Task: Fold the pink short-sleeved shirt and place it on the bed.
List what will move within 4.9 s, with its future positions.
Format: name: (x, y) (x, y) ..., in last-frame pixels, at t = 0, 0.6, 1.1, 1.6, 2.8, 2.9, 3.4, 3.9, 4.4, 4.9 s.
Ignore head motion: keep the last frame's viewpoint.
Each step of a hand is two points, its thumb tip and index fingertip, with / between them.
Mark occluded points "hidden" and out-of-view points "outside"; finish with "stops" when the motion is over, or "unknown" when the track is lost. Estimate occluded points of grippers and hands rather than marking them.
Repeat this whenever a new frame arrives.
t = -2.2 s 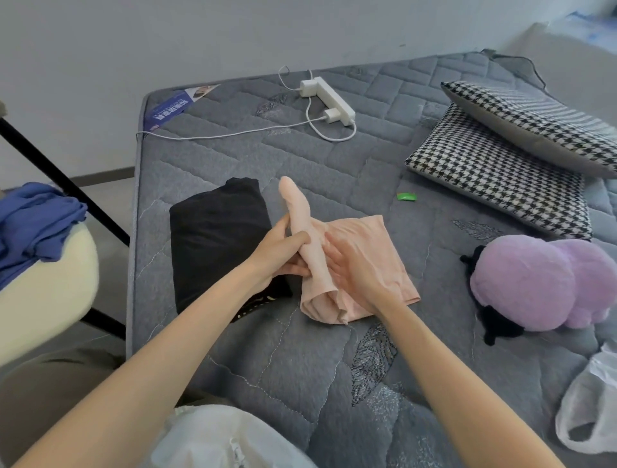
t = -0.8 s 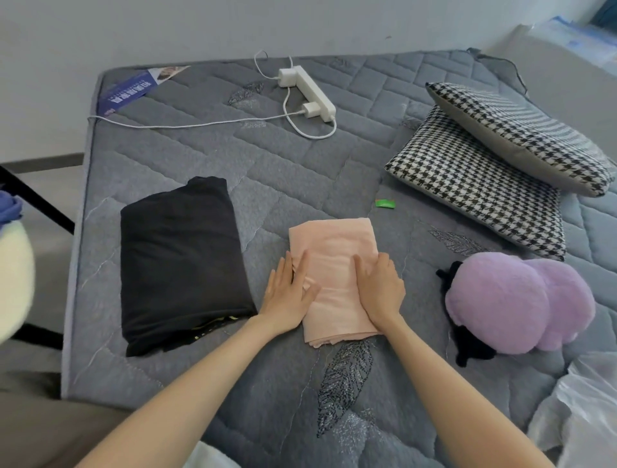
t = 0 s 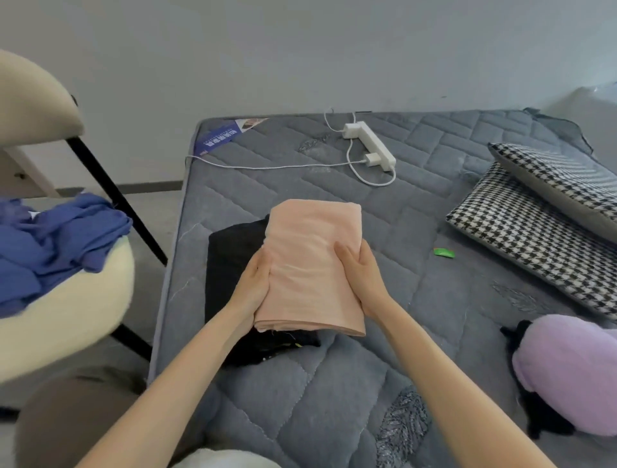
pink short-sleeved shirt: (311, 266) (262, 280) (261, 281) (256, 282) (262, 276) (260, 276) (257, 278) (258, 280) (254, 271) (254, 271)
left hand: (266, 244)/(268, 241) (230, 319)/(218, 293) (226, 321)/(221, 320) (220, 338)/(209, 335) (243, 266)/(231, 247) (239, 266)/(226, 247) (242, 253)/(232, 231) (240, 260)/(233, 238) (130, 247)/(124, 224) outside
right hand: (339, 243)/(342, 238) (252, 233)/(253, 219) (226, 226)/(228, 233) (228, 227)/(226, 228) (271, 253)/(278, 230) (267, 249)/(274, 224) (258, 250)/(259, 230) (266, 254)/(263, 234) (193, 222)/(186, 204) (29, 249)/(30, 232)

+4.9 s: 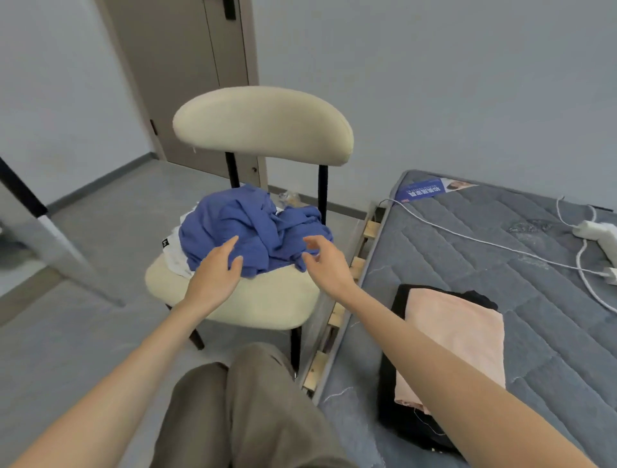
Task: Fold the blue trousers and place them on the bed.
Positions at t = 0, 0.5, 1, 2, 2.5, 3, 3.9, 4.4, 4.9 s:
blue trousers: (284, 234) (284, 239) (274, 238) (318, 241) (293, 257) (293, 232) outside outside (56, 288)
left hand: (239, 254)/(234, 233) (213, 252)/(213, 234) (218, 237)/(209, 208) (322, 171)/(314, 165) (266, 126)/(268, 126) (165, 69)/(160, 78) unknown
right hand: (304, 250)/(305, 236) (247, 266)/(249, 249) (255, 201)/(250, 205) (335, 75)/(325, 71) (293, 181)/(305, 177) (290, 162)/(289, 165) outside outside outside

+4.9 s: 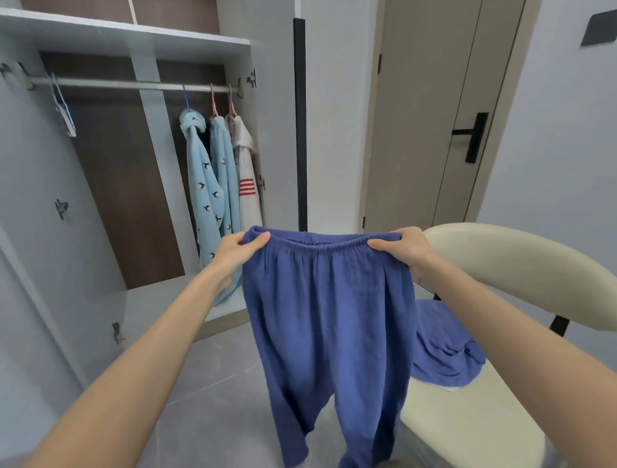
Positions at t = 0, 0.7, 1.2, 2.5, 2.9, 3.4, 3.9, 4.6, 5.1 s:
blue trousers: (333, 338) (299, 353) (302, 340) (296, 339) (287, 337) (282, 334) (362, 305) outside hidden
left hand: (268, 232)/(265, 240) (296, 237)/(296, 249) (301, 239)/(312, 243) (257, 210)/(270, 218) (240, 223)/(248, 242) (244, 221)/(257, 221) (372, 166)/(393, 170) outside unknown
right hand: (367, 243)/(377, 249) (325, 244)/(328, 248) (313, 247)/(303, 246) (325, 228)/(333, 215) (329, 202)/(321, 197) (328, 220)/(322, 216) (445, 177)/(440, 165) outside unknown

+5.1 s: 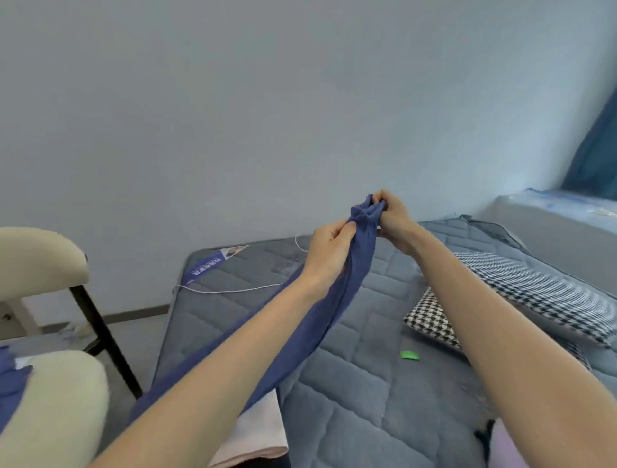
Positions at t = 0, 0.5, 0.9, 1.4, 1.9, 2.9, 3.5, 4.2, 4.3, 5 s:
blue trousers: (299, 328) (267, 391) (246, 400) (244, 402) (244, 400) (245, 391) (215, 403) (217, 398) (218, 398) (223, 393)
left hand: (352, 225)/(365, 237) (358, 332)/(361, 341) (307, 411)/(313, 408) (313, 411)/(319, 395) (298, 412)/(298, 404) (265, 398)/(273, 379) (173, 394)/(181, 392) (268, 453)/(272, 407) (268, 441)/(266, 422) (228, 390)/(235, 381)
right hand: (369, 213)/(374, 209) (383, 297)/(373, 291) (316, 347)/(299, 349) (340, 368)/(329, 361) (345, 363)/(340, 348) (323, 356)/(315, 353) (230, 361)/(229, 351) (282, 344)/(281, 346) (286, 338)/(282, 340) (273, 344)/(269, 361)

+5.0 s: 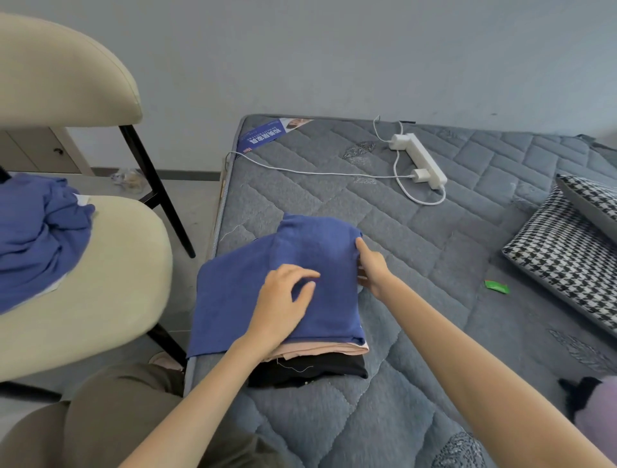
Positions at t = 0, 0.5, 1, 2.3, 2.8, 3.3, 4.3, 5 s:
blue trousers: (299, 280) (292, 286) (286, 284) (340, 306) (285, 319) (285, 313) (273, 314) (264, 317)
left hand: (312, 282)/(319, 274) (289, 286)/(280, 258) (280, 286)/(273, 258) (333, 297)/(333, 270) (236, 286)/(253, 294) (249, 286)/(249, 284) (229, 301)/(230, 309) (238, 299)/(237, 313)
right hand: (353, 241)/(346, 258) (332, 257)/(338, 256) (318, 245)/(331, 235) (398, 248)/(402, 217) (272, 278)/(273, 241) (318, 290)/(336, 293) (303, 295)/(315, 307) (275, 290)/(291, 275)

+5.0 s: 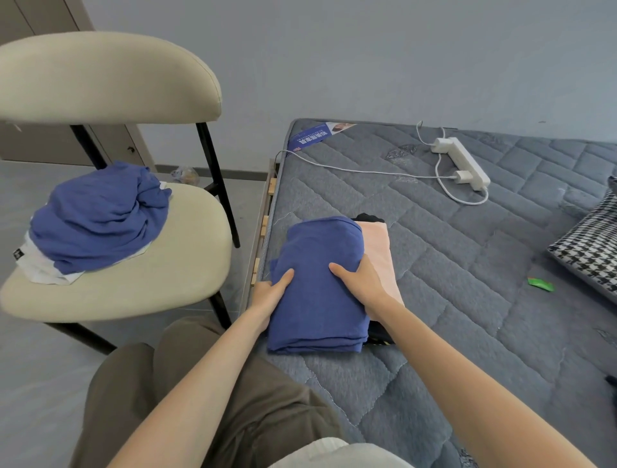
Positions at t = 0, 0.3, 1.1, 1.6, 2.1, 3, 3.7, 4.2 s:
blue trousers: (316, 287) (309, 284) (357, 269) (352, 274) (353, 276) (349, 279) (343, 285) (338, 261)
left hand: (295, 269)/(290, 283) (283, 258)/(273, 251) (337, 253)/(323, 253) (331, 272)/(302, 258) (335, 239)/(327, 241) (376, 274)/(344, 234) (333, 256)/(324, 236) (313, 246)/(309, 226)
right hand: (329, 261)/(342, 252) (336, 257)/(334, 249) (396, 256)/(413, 253) (390, 277)/(405, 274) (390, 246)/(403, 242) (381, 245)/(381, 220) (361, 258)/(364, 237) (361, 240)/(361, 225)

